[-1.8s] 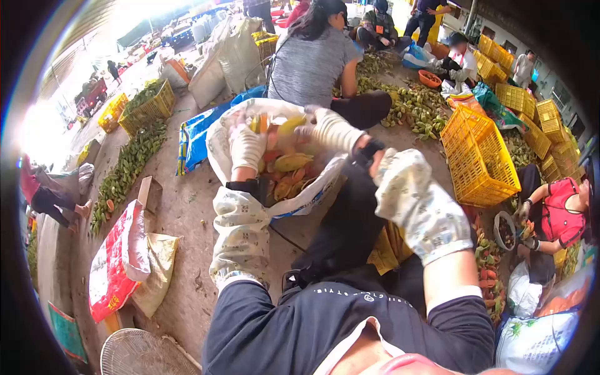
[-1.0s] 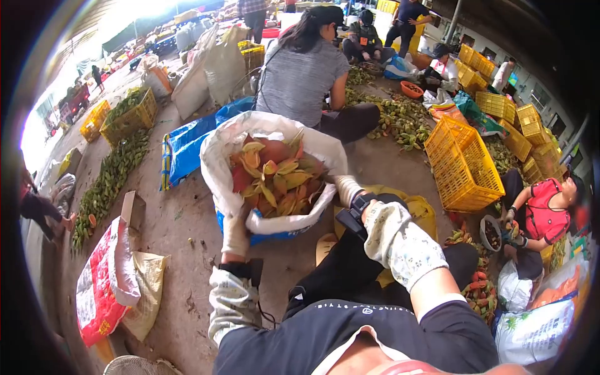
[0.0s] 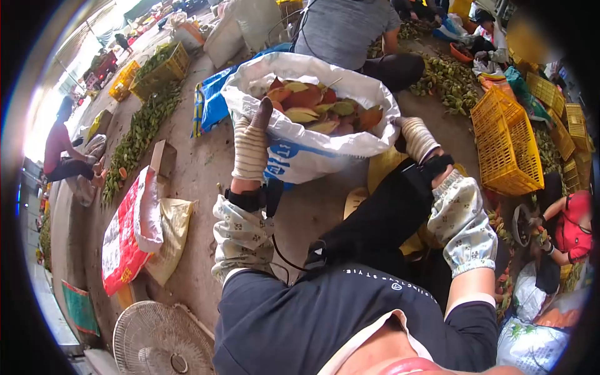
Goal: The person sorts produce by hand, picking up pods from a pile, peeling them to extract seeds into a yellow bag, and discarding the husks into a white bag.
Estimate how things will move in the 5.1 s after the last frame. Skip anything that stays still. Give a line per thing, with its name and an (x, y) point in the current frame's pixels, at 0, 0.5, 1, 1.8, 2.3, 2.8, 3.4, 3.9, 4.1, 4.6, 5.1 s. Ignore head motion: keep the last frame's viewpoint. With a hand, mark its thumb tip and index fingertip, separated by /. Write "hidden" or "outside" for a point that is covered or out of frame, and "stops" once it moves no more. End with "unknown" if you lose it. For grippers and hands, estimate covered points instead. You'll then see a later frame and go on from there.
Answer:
white woven sack of husks: (309, 117) (288, 104) stops
yellow woven bag of seeds: (384, 169) (384, 169) (384, 169) (417, 204) stops
green-orange pod: hidden hidden hidden hidden hidden hidden hidden hidden (487, 248) (484, 240) (493, 232)
left hand: (265, 101)/(271, 108) (436, 139)/(425, 142) (495, 200)/(486, 195) (442, 215)/(439, 212) (456, 222)/(456, 217) (469, 219)/(467, 219) (469, 208)/(466, 209) (455, 217)/(452, 218) (455, 218)/(451, 218) stops
right hand: (391, 117)/(390, 123) (560, 198)/(558, 198) (490, 244)/(488, 244) (441, 220)/(447, 211) (484, 232)/(491, 230) (507, 238)/(503, 236) (533, 195)/(531, 193) (483, 248)/(490, 247) (485, 249)/(491, 248) (478, 247)/(487, 241) (501, 230)/(498, 229)

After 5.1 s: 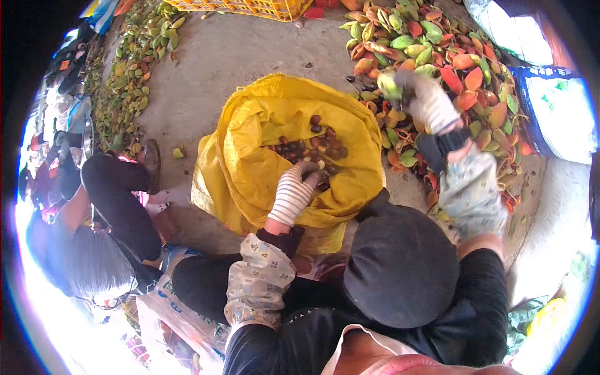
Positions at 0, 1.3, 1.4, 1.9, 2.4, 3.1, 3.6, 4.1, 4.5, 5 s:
green-orange pod: (389, 86) (309, 152) (302, 153) (297, 157) (296, 159) (303, 172) (291, 173) (300, 178) hidden hidden
left hand: (320, 174)/(319, 169) (287, 149)/(301, 140) (305, 159)/(299, 148) (305, 160)/(302, 154) (302, 163)/(299, 158) (303, 166)/(306, 163) (279, 155)/(283, 156) (294, 152)/(294, 147) (301, 154)/(304, 147) (298, 158)/(299, 153)
right hand: (395, 67)/(389, 67) (316, 147)/(313, 150) (310, 158)/(312, 151) (307, 166)/(303, 151) (302, 163)/(303, 148) (316, 173)/(299, 160) (318, 174)/(313, 167) (384, 84)/(388, 76) (312, 167)/(304, 147) (308, 165)/(299, 154)

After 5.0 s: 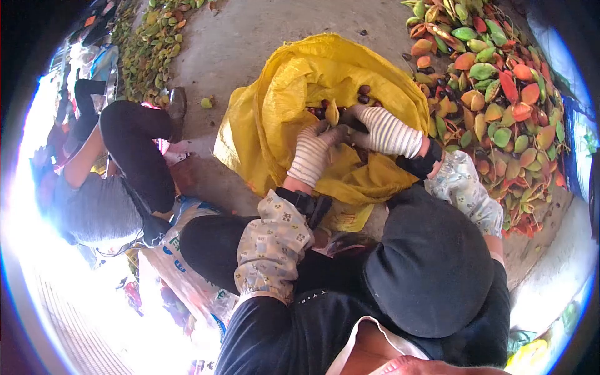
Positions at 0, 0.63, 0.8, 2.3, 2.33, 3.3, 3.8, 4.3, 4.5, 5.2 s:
yellow-green pod: (333, 113) (333, 127) (332, 124) (273, 259) (263, 277) (268, 210) (329, 165) (323, 176) (312, 195) (297, 175)
left hand: (344, 126)/(345, 121) (336, 136)/(334, 126) (331, 132)/(328, 126) (294, 285)/(301, 254) (287, 304)/(293, 274) (206, 254)/(222, 221) (294, 149)/(293, 135) (305, 201)/(297, 174) (298, 210)/(296, 191) (290, 183)/(293, 174)
right hand: (353, 136)/(344, 122) (345, 122)/(339, 113) (348, 132)/(338, 112) (292, 283)/(235, 221) (282, 295)/(221, 239) (256, 159)/(246, 127) (319, 137)/(312, 118) (318, 138)/(307, 135) (310, 160)/(306, 148) (307, 147)/(300, 134)

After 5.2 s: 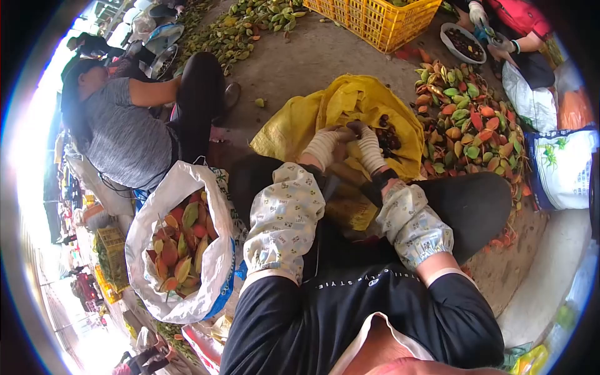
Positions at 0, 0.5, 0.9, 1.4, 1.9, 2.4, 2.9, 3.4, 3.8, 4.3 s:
yellow-green pod: (347, 141) (355, 146) (355, 130) (356, 132) (321, 126) hidden hidden hidden hidden hidden
red pod: hidden hidden hidden hidden hidden hidden hidden (495, 139) (422, 141) (389, 138)
left hand: (354, 129)/(353, 129) (356, 124)/(353, 128) (351, 118)/(349, 128) (356, 121)/(360, 126) (321, 114)/(324, 112) (154, 232)/(135, 222) (389, 123)/(374, 100) (416, 122)/(409, 115) (422, 134)/(420, 128) (394, 123)/(394, 125)
right hand: (352, 131)/(349, 123) (349, 138)/(352, 131) (355, 129)/(358, 128) (359, 129)/(370, 126) (383, 106)/(388, 103) (457, 45)/(457, 47) (484, 146)/(485, 148) (492, 135)/(492, 136) (443, 124)/(443, 112) (476, 117)/(482, 108)

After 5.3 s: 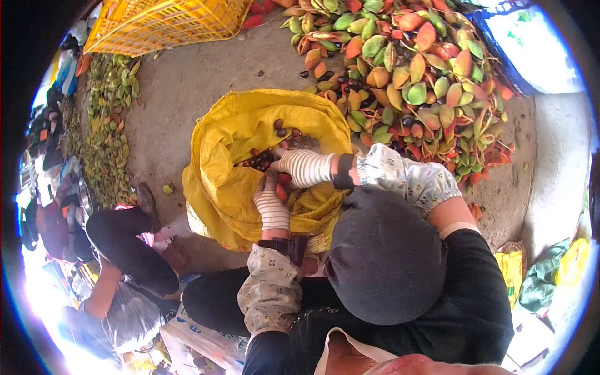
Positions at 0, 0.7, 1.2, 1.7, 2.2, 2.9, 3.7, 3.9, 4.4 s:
yellow woven bag of seeds: (265, 167) (265, 167) (265, 167) (265, 167) (265, 167) (265, 167) (265, 167) (265, 167) (242, 152)
red pod: (281, 190) (283, 187) (256, 188) outside hidden hidden hidden hidden hidden
orange-yellow pod: hidden hidden hidden hidden hidden (280, 166) (276, 181) (282, 186) hidden
left hand: (269, 170)/(276, 166) (272, 165)/(276, 164) (239, 181)/(244, 179) outside (225, 365)/(187, 354) (273, 171)/(275, 161) (263, 179)/(270, 180) (271, 178)/(278, 180) (268, 185)/(259, 181)
right hand: (288, 186)/(271, 169) (292, 182)/(285, 170) (331, 115)/(330, 102) (347, 99)/(348, 90) (342, 103)/(346, 86) (267, 172)/(276, 164) (275, 172)/(267, 156) (295, 124)/(295, 102) (233, 64)/(237, 53)

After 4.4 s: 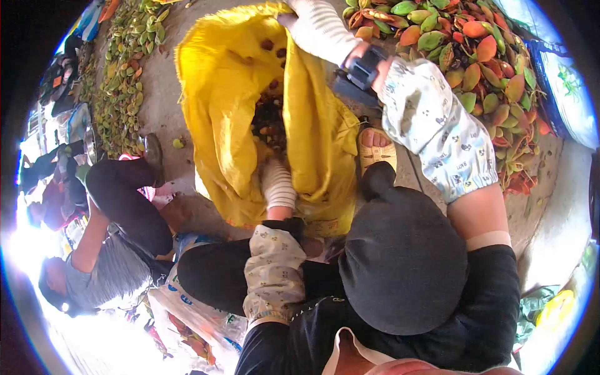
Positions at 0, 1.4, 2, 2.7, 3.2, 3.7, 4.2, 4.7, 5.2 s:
yellow woven bag of seeds: (267, 117) (257, 139) (275, 134) (281, 133) stops
orange-yellow pod: hidden (249, 141) (256, 151) (274, 144) (274, 144) (271, 148) (280, 145) (278, 149) (180, 359)
left hand: (289, 157)/(279, 151) (248, 135)/(263, 124) (247, 143)/(250, 141) (261, 140)/(259, 137) (277, 147)/(278, 141) (274, 143)/(268, 140) (270, 142)/(275, 143) (263, 148)/(269, 149) (176, 366)/(172, 345)
right hand: (283, 19)/(289, 9) (270, 149)/(260, 134) (299, 134)/(303, 123) (290, 156)/(281, 145) (293, 154)/(286, 142) (289, 137)/(280, 130) (297, 148)/(275, 146) (305, 133)/(288, 119) (181, 220)/(168, 184)

